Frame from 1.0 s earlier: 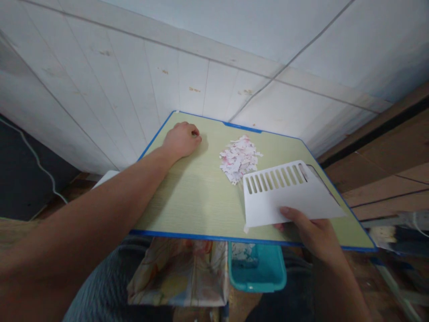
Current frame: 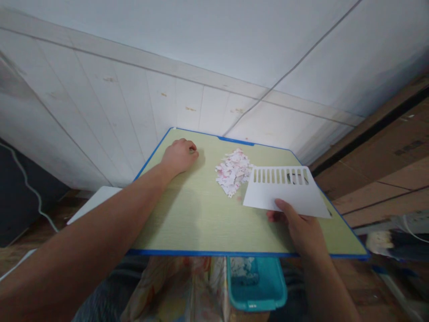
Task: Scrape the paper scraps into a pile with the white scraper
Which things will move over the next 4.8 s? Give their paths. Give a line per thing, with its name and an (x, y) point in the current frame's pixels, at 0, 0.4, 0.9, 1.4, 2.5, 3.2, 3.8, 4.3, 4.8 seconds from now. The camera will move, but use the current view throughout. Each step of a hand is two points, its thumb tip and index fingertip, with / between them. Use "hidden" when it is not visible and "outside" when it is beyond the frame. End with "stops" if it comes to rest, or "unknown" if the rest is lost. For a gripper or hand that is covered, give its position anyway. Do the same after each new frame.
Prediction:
white slotted plastic scraper: (284, 190) (283, 192) (275, 199) (268, 200) (276, 201) (265, 209) (257, 212) (255, 208) (265, 197)
right hand: (273, 198)/(275, 209) (268, 200)/(271, 217) (265, 212)/(270, 234) (263, 211)/(266, 238) (267, 211)/(268, 227) (255, 225)/(260, 246) (250, 227)/(256, 250) (246, 224)/(254, 246) (259, 208)/(259, 208)

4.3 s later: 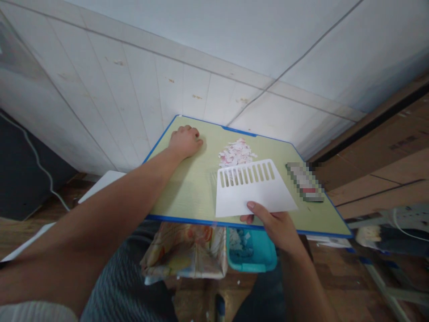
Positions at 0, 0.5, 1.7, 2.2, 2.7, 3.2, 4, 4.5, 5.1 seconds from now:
white slotted plastic scraper: (252, 188) (262, 179) (241, 136) (231, 142) (273, 154) (267, 168) (271, 170) (263, 164) (267, 169)
pile of white and pink paper scraps: (236, 154) (236, 154) (228, 166) (225, 176) (235, 160) (239, 157) stops
right hand: (243, 200)/(249, 220) (256, 188)/(255, 189) (246, 136)/(244, 135) (229, 148)/(229, 150) (263, 159)/(259, 169) (258, 174)/(252, 192) (261, 175)/(257, 195) (252, 170)/(248, 192) (257, 176)/(255, 191)

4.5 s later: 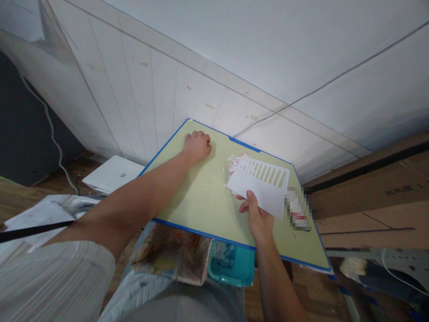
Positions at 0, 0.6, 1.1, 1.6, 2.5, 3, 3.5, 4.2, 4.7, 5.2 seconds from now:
white slotted plastic scraper: (260, 184) (263, 190) (270, 205) (265, 209) (263, 210) (274, 191) (275, 200) (288, 211) (287, 219) (281, 223)
left hand: (208, 145)/(210, 145) (208, 145)/(210, 144) (208, 144)/(210, 142) (199, 157)/(197, 149) (199, 153)/(198, 149) stops
right hand: (248, 188)/(241, 207) (252, 195)/(248, 208) (264, 216)/(261, 235) (260, 219)/(259, 225) (259, 221)/(259, 223) (262, 192)/(258, 199) (265, 202)/(262, 211) (276, 212)/(273, 221) (275, 224)/(273, 243) (272, 229)/(276, 244)

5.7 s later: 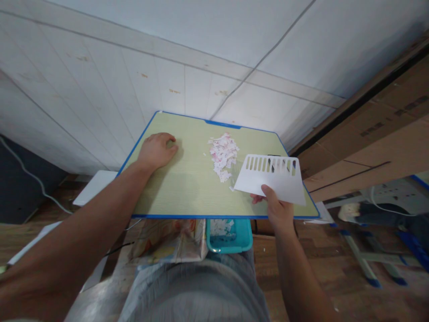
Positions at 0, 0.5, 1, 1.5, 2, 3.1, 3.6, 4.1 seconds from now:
white slotted plastic scraper: (271, 177) (264, 188) (269, 172) (260, 174) (265, 179) (259, 187) (266, 179) (264, 181)
right hand: (260, 184)/(258, 192) (256, 196)/(259, 207) (258, 178)/(260, 183) (252, 182)/(253, 193) (256, 185)/(255, 200) (253, 197)/(257, 205) (255, 185)/(256, 195) (254, 186)/(254, 201)

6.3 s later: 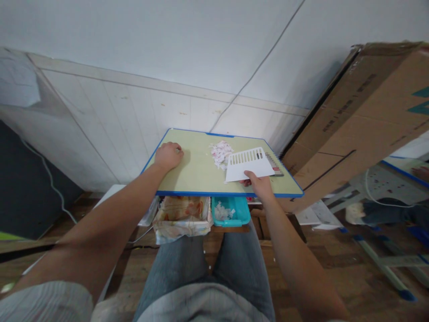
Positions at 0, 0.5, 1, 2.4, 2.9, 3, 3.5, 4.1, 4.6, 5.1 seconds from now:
white slotted plastic scraper: (248, 165) (244, 170) (251, 173) (248, 169) (248, 175) (248, 174) (252, 166) (248, 171) (254, 163) (253, 169)
left hand: (180, 152)/(180, 152) (188, 142)/(187, 141) (193, 145)/(192, 142) stops
right hand: (241, 169)/(246, 175) (242, 177)/(244, 180) (246, 178)/(250, 187) (242, 175)/(247, 185) (243, 181)/(249, 184) (244, 178)/(248, 182) (246, 172)/(248, 180) (244, 178)/(248, 181) (247, 168)/(249, 176) (246, 176)/(249, 180)

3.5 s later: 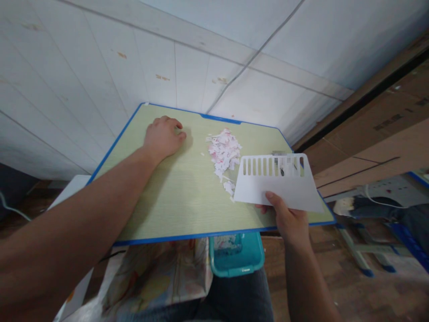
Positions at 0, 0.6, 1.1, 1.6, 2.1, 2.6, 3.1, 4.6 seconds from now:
white slotted plastic scraper: (276, 182) (268, 189) (280, 179) (275, 185) (266, 190) (266, 187) (272, 183) (266, 185)
right hand: (265, 191)/(267, 203) (261, 200)/(266, 204) (268, 186)/(268, 195) (264, 195)/(268, 202) (258, 199)/(265, 207) (256, 197)/(262, 212) (262, 194)/(265, 207) (256, 195)/(261, 210)

